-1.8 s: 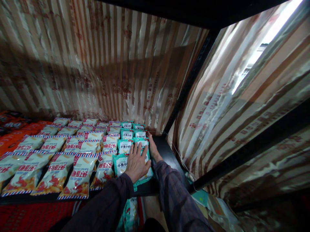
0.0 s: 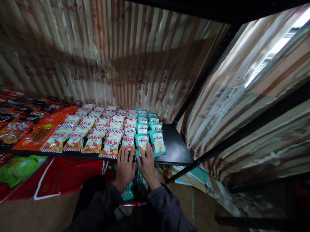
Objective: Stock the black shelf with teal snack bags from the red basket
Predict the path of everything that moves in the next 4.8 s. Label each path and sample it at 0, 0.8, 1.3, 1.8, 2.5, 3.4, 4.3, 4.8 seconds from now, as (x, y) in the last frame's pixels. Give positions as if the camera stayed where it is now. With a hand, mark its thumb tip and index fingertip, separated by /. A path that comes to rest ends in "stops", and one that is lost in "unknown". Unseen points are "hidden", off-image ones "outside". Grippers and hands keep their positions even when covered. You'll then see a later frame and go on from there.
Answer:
left hand: (135, 161)/(133, 150) (138, 164)/(140, 152) (143, 163)/(142, 151) (142, 156)/(143, 146) (140, 157)/(144, 148) (139, 161)/(142, 151) (141, 162)/(143, 151) (149, 161)/(154, 151)
right hand: (139, 156)/(139, 146) (142, 154)/(142, 145) (156, 149)/(164, 141) (155, 150)/(163, 143) (154, 152)/(159, 143) (157, 154)/(160, 145) (155, 154)/(161, 146) (165, 150)/(169, 142)

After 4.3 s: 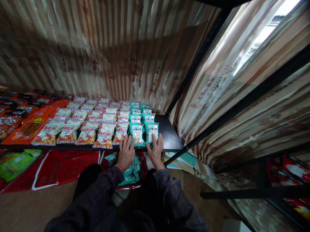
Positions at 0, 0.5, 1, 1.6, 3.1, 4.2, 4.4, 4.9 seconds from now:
left hand: (134, 150)/(136, 140) (141, 149)/(146, 139) (158, 143)/(155, 129) (157, 138)/(154, 125) (156, 137)/(154, 124) (156, 136)/(152, 124) stops
right hand: (148, 143)/(153, 135) (156, 138)/(161, 131) unknown

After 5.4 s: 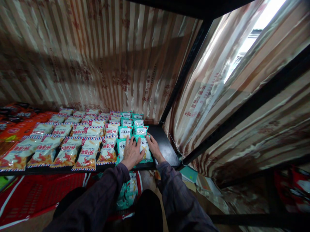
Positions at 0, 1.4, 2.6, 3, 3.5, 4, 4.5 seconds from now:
left hand: (144, 149)/(140, 138) (127, 163)/(128, 151) (128, 162)/(130, 151) (127, 162)/(130, 151) stops
right hand: (147, 137)/(146, 133) (148, 142)/(149, 142) (138, 151)/(141, 140) (138, 151)/(141, 141) (137, 153)/(142, 142) (138, 154)/(142, 143) (138, 155)/(143, 144)

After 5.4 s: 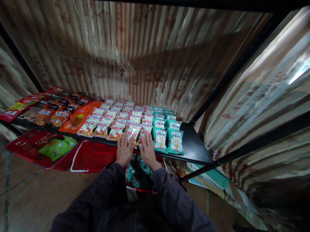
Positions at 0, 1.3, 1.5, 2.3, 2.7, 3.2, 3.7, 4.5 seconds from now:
left hand: (133, 146)/(134, 136) (136, 136)/(136, 127) (135, 135)/(136, 127) (136, 135)/(136, 127) (136, 135)/(136, 127) (135, 134)/(134, 126) (133, 116)/(132, 111) (133, 117)/(133, 113)
right hand: (141, 145)/(141, 136) (141, 139)/(141, 130) (141, 138)/(142, 130) (141, 138)/(142, 131) (140, 138)/(142, 131) (140, 140)/(141, 131) (139, 126)/(141, 119) (136, 123)/(138, 118)

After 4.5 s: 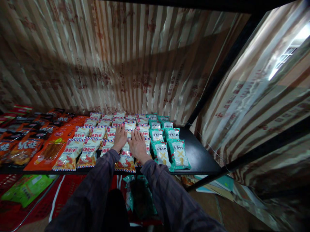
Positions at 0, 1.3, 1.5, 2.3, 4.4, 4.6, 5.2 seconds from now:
teal snack bag: hidden hidden hidden hidden (153, 199) (155, 202) (162, 211)
left hand: (125, 131)/(125, 127) (122, 132)/(122, 127) (122, 139)/(122, 133) (145, 202)/(147, 192) (154, 196)/(150, 191) (149, 189)/(147, 188) (157, 186)/(155, 188)
right hand: (130, 140)/(131, 132) (130, 140)/(131, 132) (134, 143)/(134, 134) (151, 200)/(146, 187) (157, 198)/(155, 194) (159, 204)/(156, 197) (168, 215)/(162, 194)

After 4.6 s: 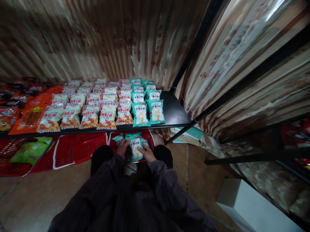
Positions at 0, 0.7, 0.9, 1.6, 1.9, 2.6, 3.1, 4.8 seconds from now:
teal snack bag: (136, 148) (137, 149) (138, 146) (140, 128) (140, 127) (141, 126) (142, 125) (133, 127)
left hand: (131, 140)/(131, 140) (133, 134)/(133, 136) (134, 130)/(134, 134) (130, 118)/(128, 120) (129, 118)/(127, 119) (129, 118)/(128, 118) (129, 115)/(128, 117) unknown
right hand: (138, 147)/(137, 145) (140, 150)/(138, 140) (141, 146)/(140, 139) (153, 134)/(151, 131) (151, 135)/(152, 135) (152, 133)/(154, 135) (153, 132)/(156, 135) (138, 147)/(131, 144)

